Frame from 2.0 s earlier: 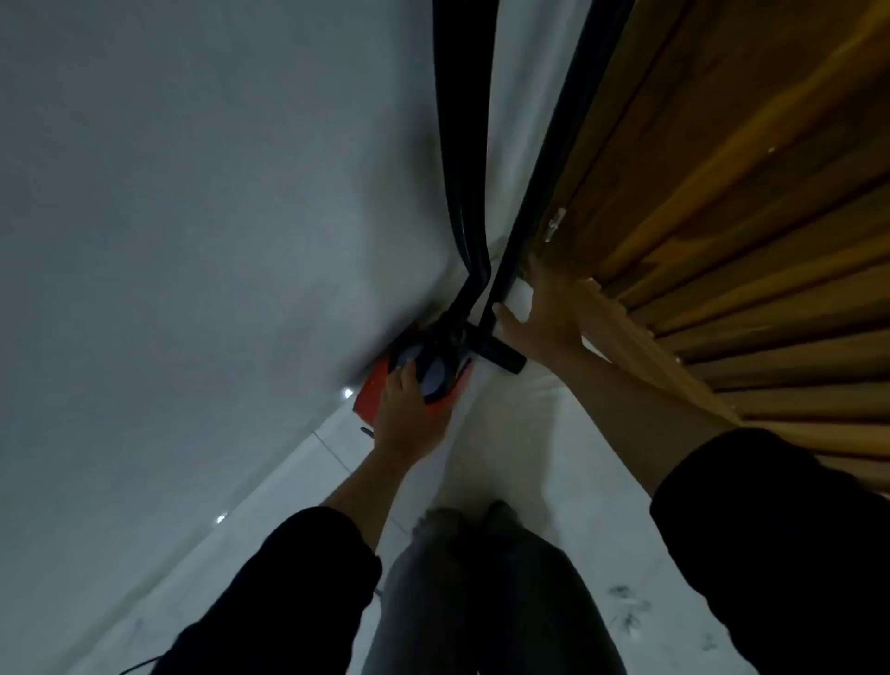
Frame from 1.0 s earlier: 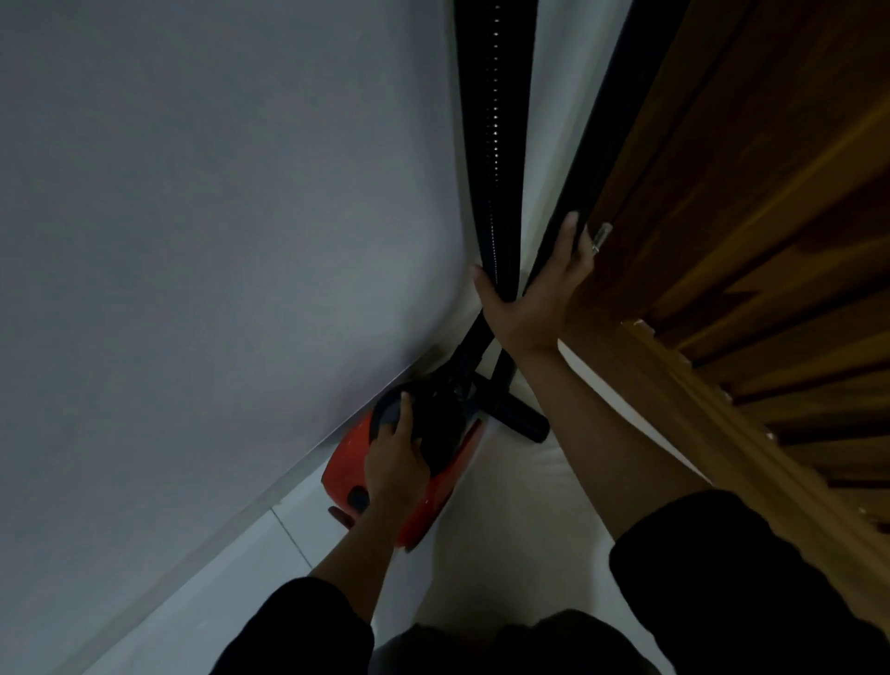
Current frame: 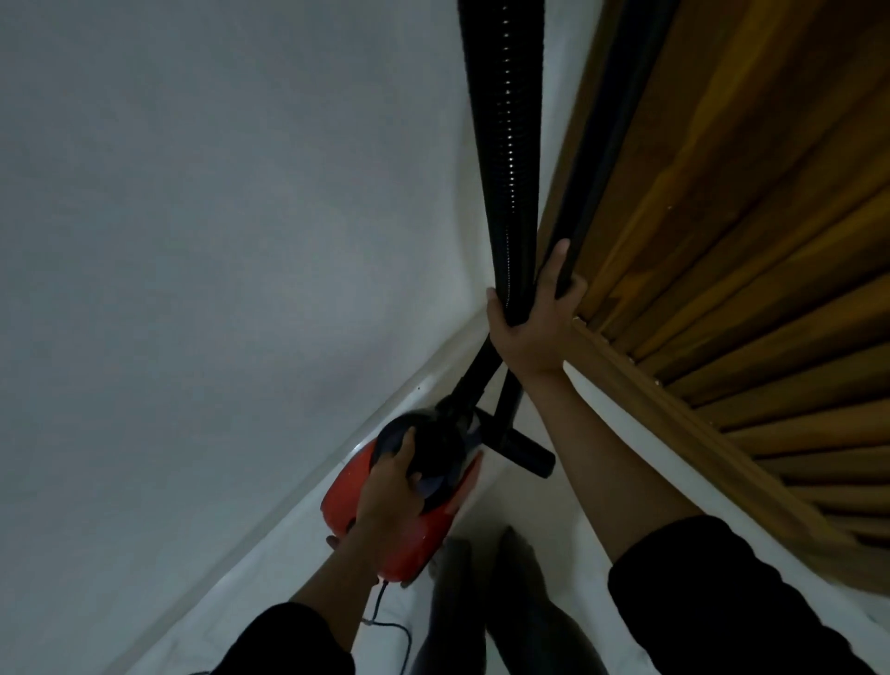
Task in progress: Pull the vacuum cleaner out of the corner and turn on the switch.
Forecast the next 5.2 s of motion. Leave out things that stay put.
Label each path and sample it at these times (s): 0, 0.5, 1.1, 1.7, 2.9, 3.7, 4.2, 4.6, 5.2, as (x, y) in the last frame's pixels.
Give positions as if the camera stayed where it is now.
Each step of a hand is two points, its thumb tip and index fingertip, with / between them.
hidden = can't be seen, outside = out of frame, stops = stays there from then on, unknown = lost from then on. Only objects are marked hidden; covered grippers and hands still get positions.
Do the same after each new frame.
red and black canister vacuum cleaner: (406, 490) outside outside hidden hidden hidden outside outside outside
black vacuum wand with floor head: (563, 250) (685, 427) hidden hidden hidden hidden outside outside outside
left hand: (421, 472)/(409, 422) outside/(336, 612) outside unknown
right hand: (488, 290)/(562, 246) (452, 500)/(727, 430) unknown

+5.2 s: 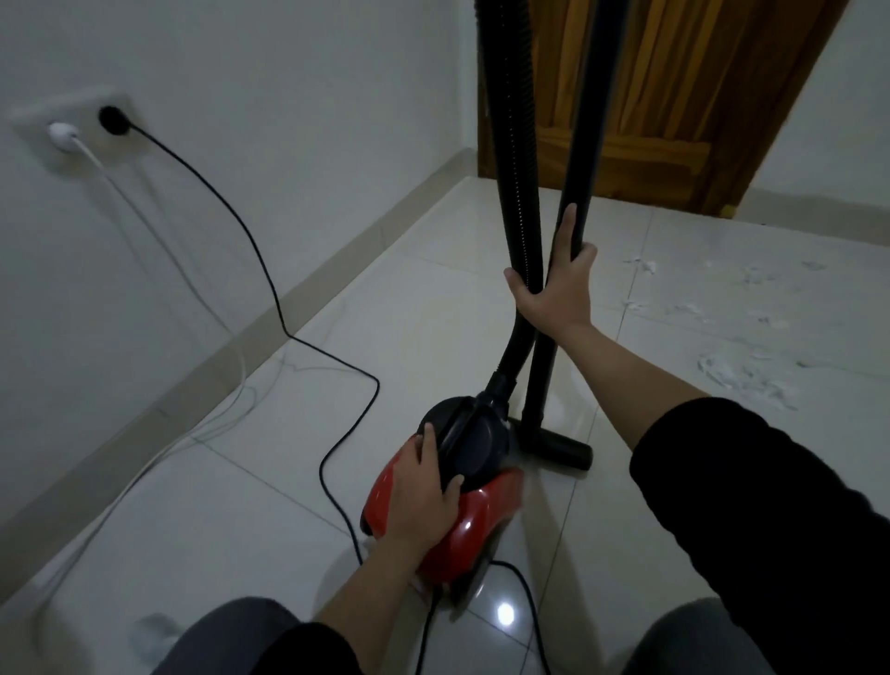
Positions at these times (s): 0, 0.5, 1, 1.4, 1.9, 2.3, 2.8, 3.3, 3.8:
black vacuum wand with floor head: (570, 230) (571, 248) (582, 244) (581, 246) (572, 263) stops
left hand: (462, 476)/(426, 425) (486, 564)/(400, 520) (500, 561)/(392, 521) (493, 548)/(397, 518) (469, 538)/(408, 532) (427, 532)/(388, 508) (426, 531)/(377, 486) (414, 541)/(380, 489) (423, 535)/(383, 487)
right hand: (508, 270)/(578, 206) (520, 261)/(587, 208) (527, 258)/(597, 206) (529, 257)/(600, 206) (529, 252)/(606, 202) (529, 255)/(606, 213) (528, 258)/(609, 216) (529, 258)/(606, 206) (528, 258)/(610, 218)

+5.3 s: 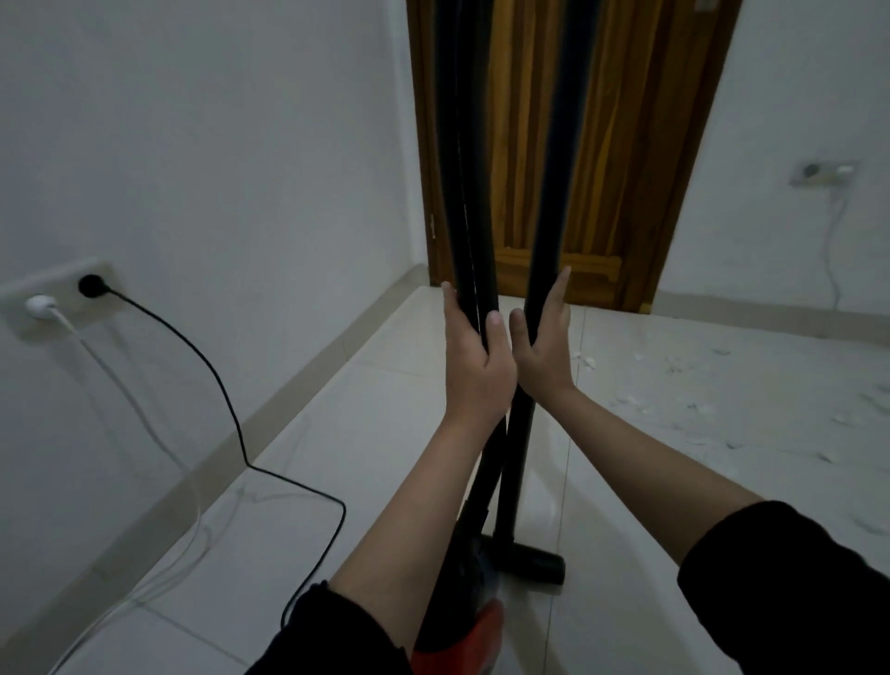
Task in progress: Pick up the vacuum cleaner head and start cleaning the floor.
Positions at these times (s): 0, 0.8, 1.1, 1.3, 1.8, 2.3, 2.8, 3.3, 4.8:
black vacuum wand with floor head: (538, 299) outside outside (597, 63) (493, 398) (469, 516) (480, 492) (561, 377) (597, 277)
left hand: (495, 310)/(454, 277) outside outside unknown
right hand: (513, 307)/(563, 270) outside outside/(492, 115) (514, 129)/(479, 193) (420, 472)/(484, 491) (393, 622)/(484, 594) (424, 612)/(456, 605) (518, 465)/(530, 468) (577, 323)/(588, 336)

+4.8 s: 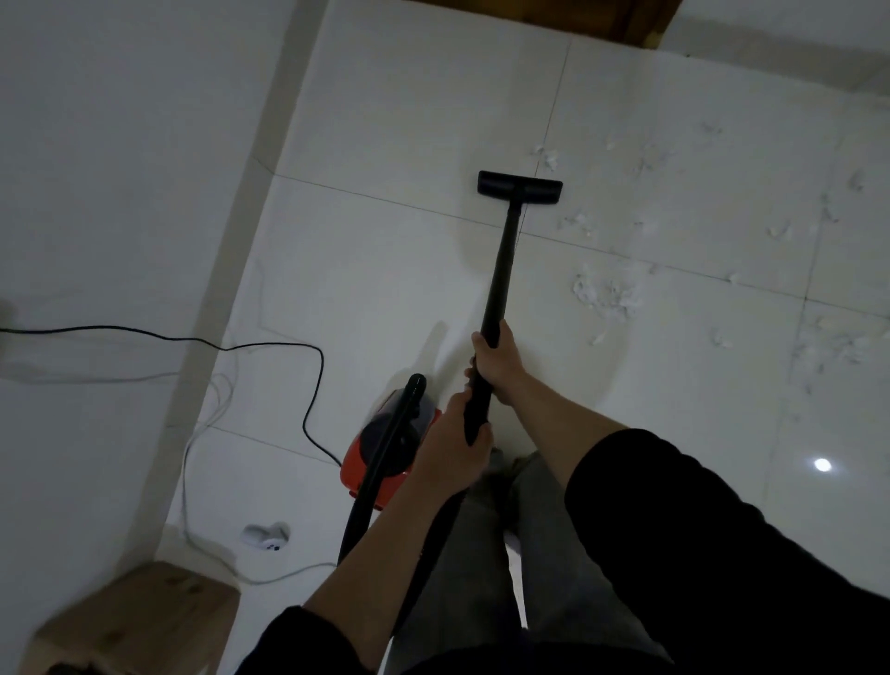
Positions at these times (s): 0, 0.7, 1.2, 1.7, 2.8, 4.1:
black vacuum wand with floor head: (496, 299) (537, 192) (573, 83) (586, 35) (688, 24) (693, 76)
left hand: (486, 421)/(478, 391) (527, 301)/(524, 281) (573, 162)/(563, 152) (587, 100)/(572, 95) (704, 89)/(682, 84) (730, 136)/(706, 135)
right hand: (475, 336)/(492, 321) (513, 243)/(528, 231) (548, 132)/(554, 128) (561, 81)/(566, 83) (663, 70)/(660, 71) (670, 108)/(666, 113)

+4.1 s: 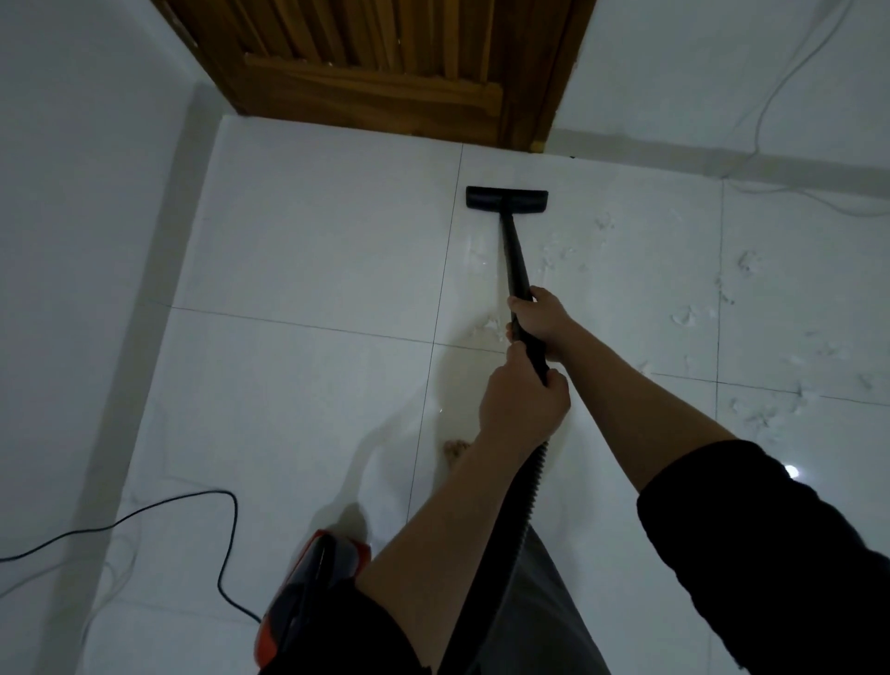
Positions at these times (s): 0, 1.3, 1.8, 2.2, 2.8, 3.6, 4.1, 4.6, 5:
black vacuum wand with floor head: (520, 285) (499, 518) (499, 555) (501, 601) outside outside outside outside outside
left hand: (552, 372)/(536, 357) outside/(506, 628) outside outside outside outside outside outside outside
right hand: (512, 302)/(512, 302) (487, 518)/(489, 500) (486, 555)/(487, 537) (485, 593)/(486, 570) outside/(493, 671) outside outside outside outside

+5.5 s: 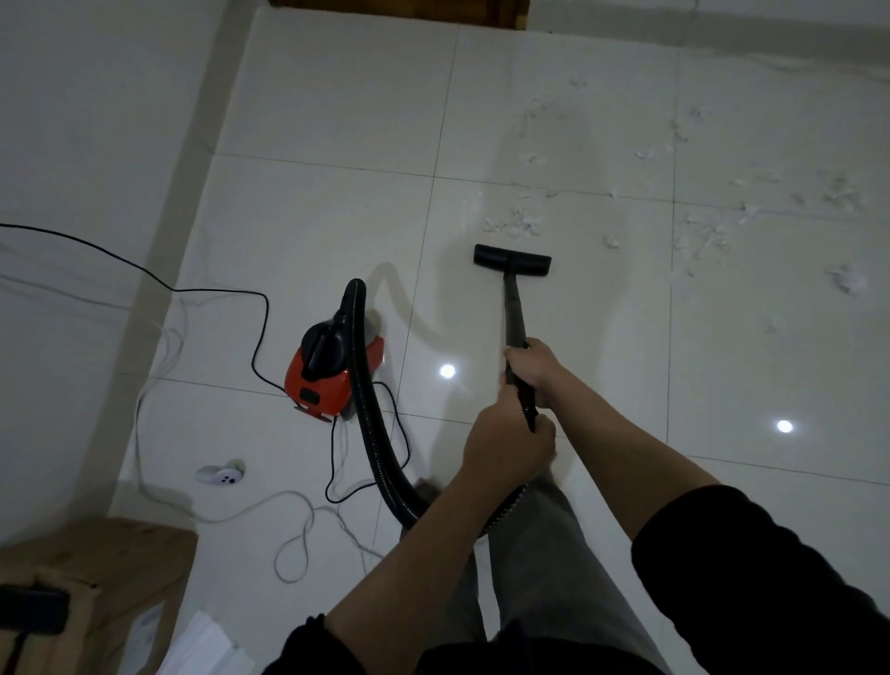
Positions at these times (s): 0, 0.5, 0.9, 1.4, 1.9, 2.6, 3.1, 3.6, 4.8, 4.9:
black vacuum wand with floor head: (516, 330) (567, 275) (579, 238) (582, 169) (585, 130) (606, 94) (594, 147) (589, 122) outside outside
left hand: (535, 411)/(526, 393) (600, 347)/(593, 342) (614, 300)/(606, 299) (615, 222)/(594, 218) (617, 165)/(596, 163) (645, 133)/(619, 131) (631, 186)/(608, 185) (622, 150)/(600, 152) outside outside
right hand: (507, 353)/(508, 352) (549, 304)/(546, 302) (559, 269)/(556, 270) (566, 208)/(564, 210) (569, 170)/(566, 173) (585, 138)/(581, 141) (576, 189)/(572, 191) (571, 164)/(568, 167) (579, 7)/(576, 15) outside/(576, 6)

